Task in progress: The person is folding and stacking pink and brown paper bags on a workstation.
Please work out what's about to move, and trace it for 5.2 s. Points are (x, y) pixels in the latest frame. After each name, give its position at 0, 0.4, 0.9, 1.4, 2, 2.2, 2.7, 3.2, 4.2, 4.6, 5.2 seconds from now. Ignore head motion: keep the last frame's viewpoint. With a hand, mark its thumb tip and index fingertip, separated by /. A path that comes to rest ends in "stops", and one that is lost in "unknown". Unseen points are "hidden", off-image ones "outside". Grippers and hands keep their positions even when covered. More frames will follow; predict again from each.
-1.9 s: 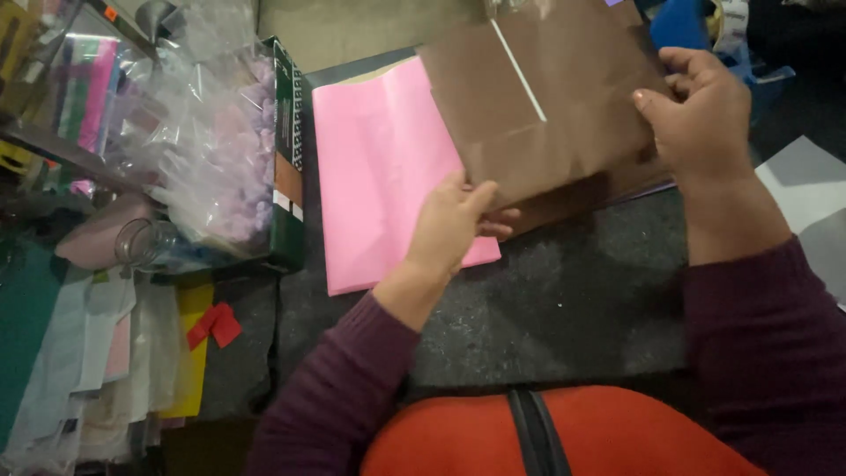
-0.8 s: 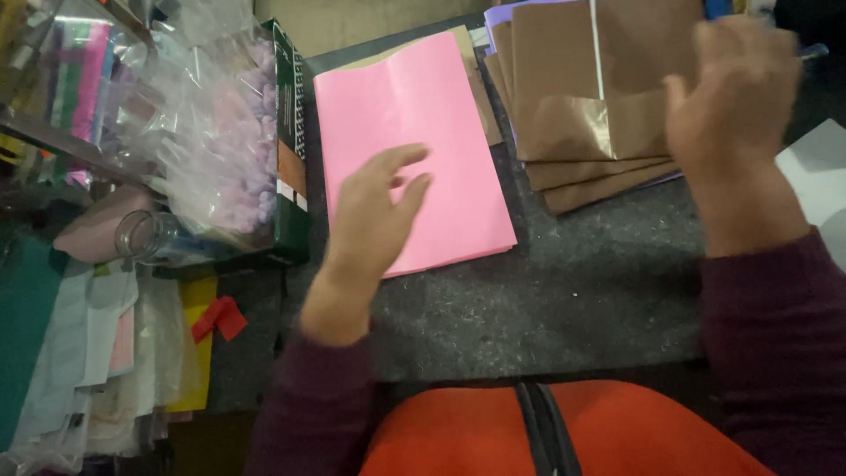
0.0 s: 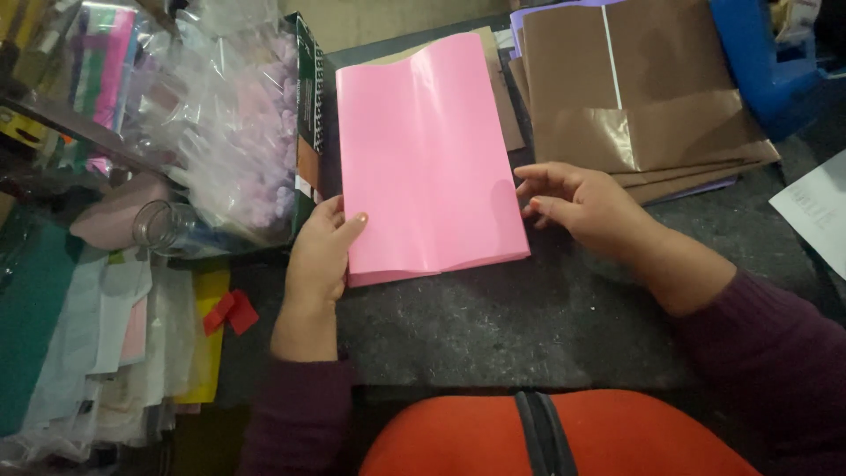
stack of pink paper bags: (430, 161) (432, 163) (433, 232) (399, 207) (433, 163) (383, 161) (463, 153) (481, 180) (481, 281) stops
left hand: (364, 214)/(351, 196) (358, 208)/(365, 200) (351, 203)/(353, 189) (371, 213)/(332, 187) (381, 203)/(376, 177) (329, 180)/(327, 132) (559, 180)/(551, 180) (385, 278)/(426, 231) (375, 286)/(400, 250) (374, 290)/(396, 244) (377, 253)/(396, 237)
right hand: (534, 203)/(516, 175) (526, 211)/(509, 182) (579, 160)/(570, 121) (598, 141)/(591, 113) (540, 201)/(528, 169) (559, 175)/(554, 148) (602, 133)/(599, 108) (571, 203)/(539, 186) (558, 216)/(536, 208) (557, 210)/(533, 205) (556, 204)/(535, 202)

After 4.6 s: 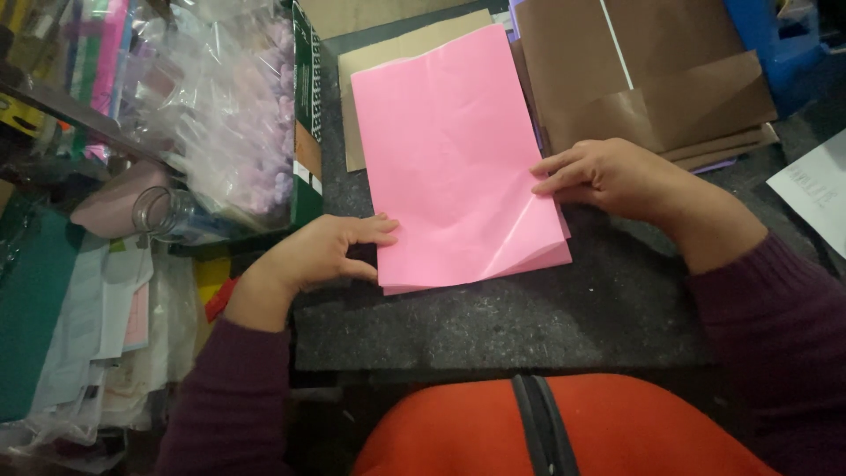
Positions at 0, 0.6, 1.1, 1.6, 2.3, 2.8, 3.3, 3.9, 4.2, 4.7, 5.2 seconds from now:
brown paper bag: (638, 69) (638, 69) (638, 69) (638, 69) (638, 69) (638, 69) (638, 69) (638, 69) (638, 68) (639, 76) (634, 90)
pink paper bag: (453, 161) (456, 158) (450, 136) (451, 156) (454, 170) (450, 146) (452, 146) (453, 142) stops
left hand: (373, 282)/(395, 236) (376, 245)/(395, 228) (383, 263)/(386, 222) (388, 236)/(409, 228) (393, 262)/(414, 246) (393, 242)/(393, 231) (403, 234)/(372, 201) (504, 257)/(500, 203) (527, 244)/(514, 191) (528, 226)/(530, 178) (530, 226)/(530, 177)
right hand: (558, 199)/(533, 194) (557, 192)/(536, 190) (546, 178)/(535, 174) (551, 188)/(536, 187) (560, 241)/(533, 232) (546, 212)/(547, 206) (537, 211)/(559, 212) (605, 132)/(624, 101) (581, 199)/(580, 123) (578, 191)/(574, 170) (569, 209)/(561, 195)

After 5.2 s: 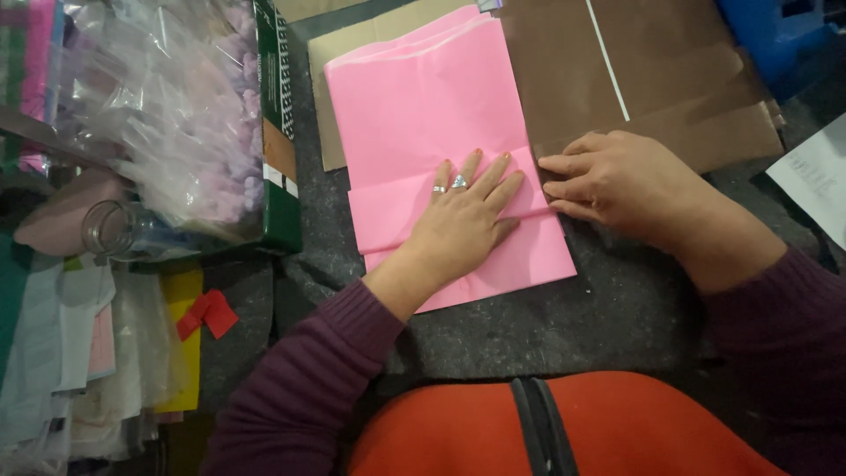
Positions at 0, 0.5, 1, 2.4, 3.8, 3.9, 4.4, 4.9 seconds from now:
brown paper bag: (628, 82) (627, 87) (628, 88) (634, 81) (643, 80) stops
left hand: (518, 222)/(516, 171) (514, 223)/(519, 174) (528, 234)/(544, 181) (514, 217)/(500, 163) (534, 158)/(519, 89) stops
right hand: (557, 204)/(548, 189) (566, 203)/(545, 191) (557, 204)/(547, 191) (558, 212)/(553, 179) (570, 212)/(572, 199) (570, 212)/(581, 207) (574, 216)/(579, 215) (572, 216)/(580, 215)

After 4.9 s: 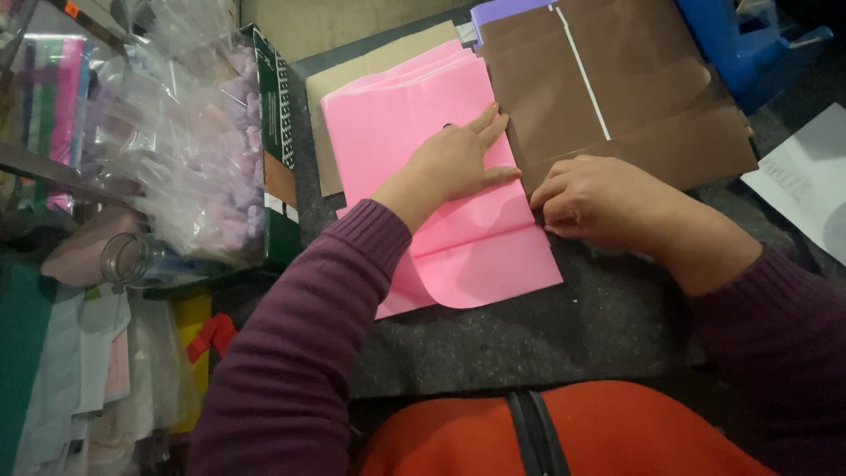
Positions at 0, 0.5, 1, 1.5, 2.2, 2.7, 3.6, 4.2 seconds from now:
pink paper bag: (423, 163) (422, 161) (423, 166) (424, 165) (429, 170) (430, 153) (426, 140) (428, 139)
left hand: (517, 178)/(500, 114) (518, 175)/(500, 114) (514, 174)/(500, 116) (517, 177)/(494, 104) (501, 148)/(491, 107) (524, 241)/(501, 208) (500, 208)/(484, 191) (501, 207)/(482, 190)
right hand: (554, 231)/(561, 230) (553, 230)/(561, 229) (554, 233)/(560, 229) (552, 232)/(554, 229) (534, 196)/(521, 186) (537, 215)/(514, 179) (531, 209)/(511, 177) (532, 221)/(518, 180)

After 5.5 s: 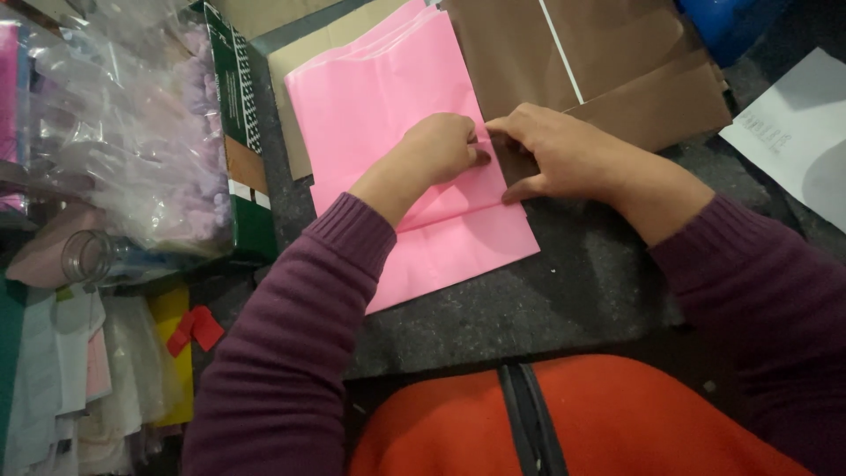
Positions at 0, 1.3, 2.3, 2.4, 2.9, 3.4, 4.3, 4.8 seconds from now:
pink paper bag: (394, 122) (399, 132) (396, 131) (396, 134) (393, 133) (389, 136) (531, 52) (576, 55)
pink paper bag: (456, 254) (456, 254) (456, 254) (456, 254) (456, 254) (456, 254) (456, 254) (384, 185)
left hand: (483, 159)/(466, 147) (531, 284)/(479, 191) (400, 295)/(344, 232) (387, 270)/(338, 226) (362, 247)/(328, 218) (327, 235)/(299, 217) (360, 261)/(305, 246) (378, 312)/(352, 271)
right hand: (508, 203)/(482, 130) (509, 200)/(489, 152) (505, 201)/(490, 148) (505, 202)/(488, 150) (509, 204)/(490, 153) (489, 226)/(491, 175) (665, 111)/(660, 107) (503, 296)/(447, 231)

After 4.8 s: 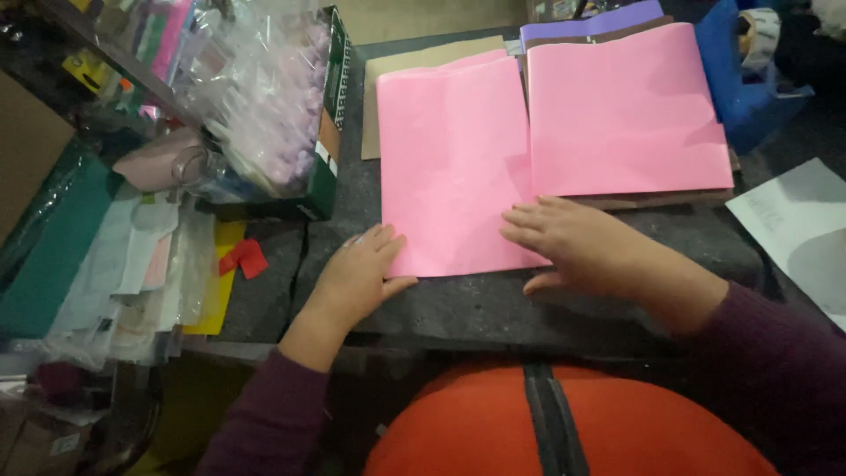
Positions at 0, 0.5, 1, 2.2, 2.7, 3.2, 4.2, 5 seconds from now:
pink paper bag: (456, 172) (443, 175) (450, 167) (483, 182) (487, 184) (482, 183) (486, 176) (468, 141)
left hand: (412, 281)/(400, 240) (390, 272)/(383, 262) (377, 255)/(384, 242) (536, 94)/(530, 62) (532, 99)/(527, 66) (529, 101)/(524, 68) (530, 101)/(521, 64) (510, 236)/(500, 238)
right hand: (528, 291)/(494, 225) (520, 277)/(510, 242) (539, 238)/(522, 226) (549, 257)/(529, 231) (544, 257)/(526, 234) (546, 252)/(529, 228) (550, 226)/(541, 210) (548, 223)/(548, 200)

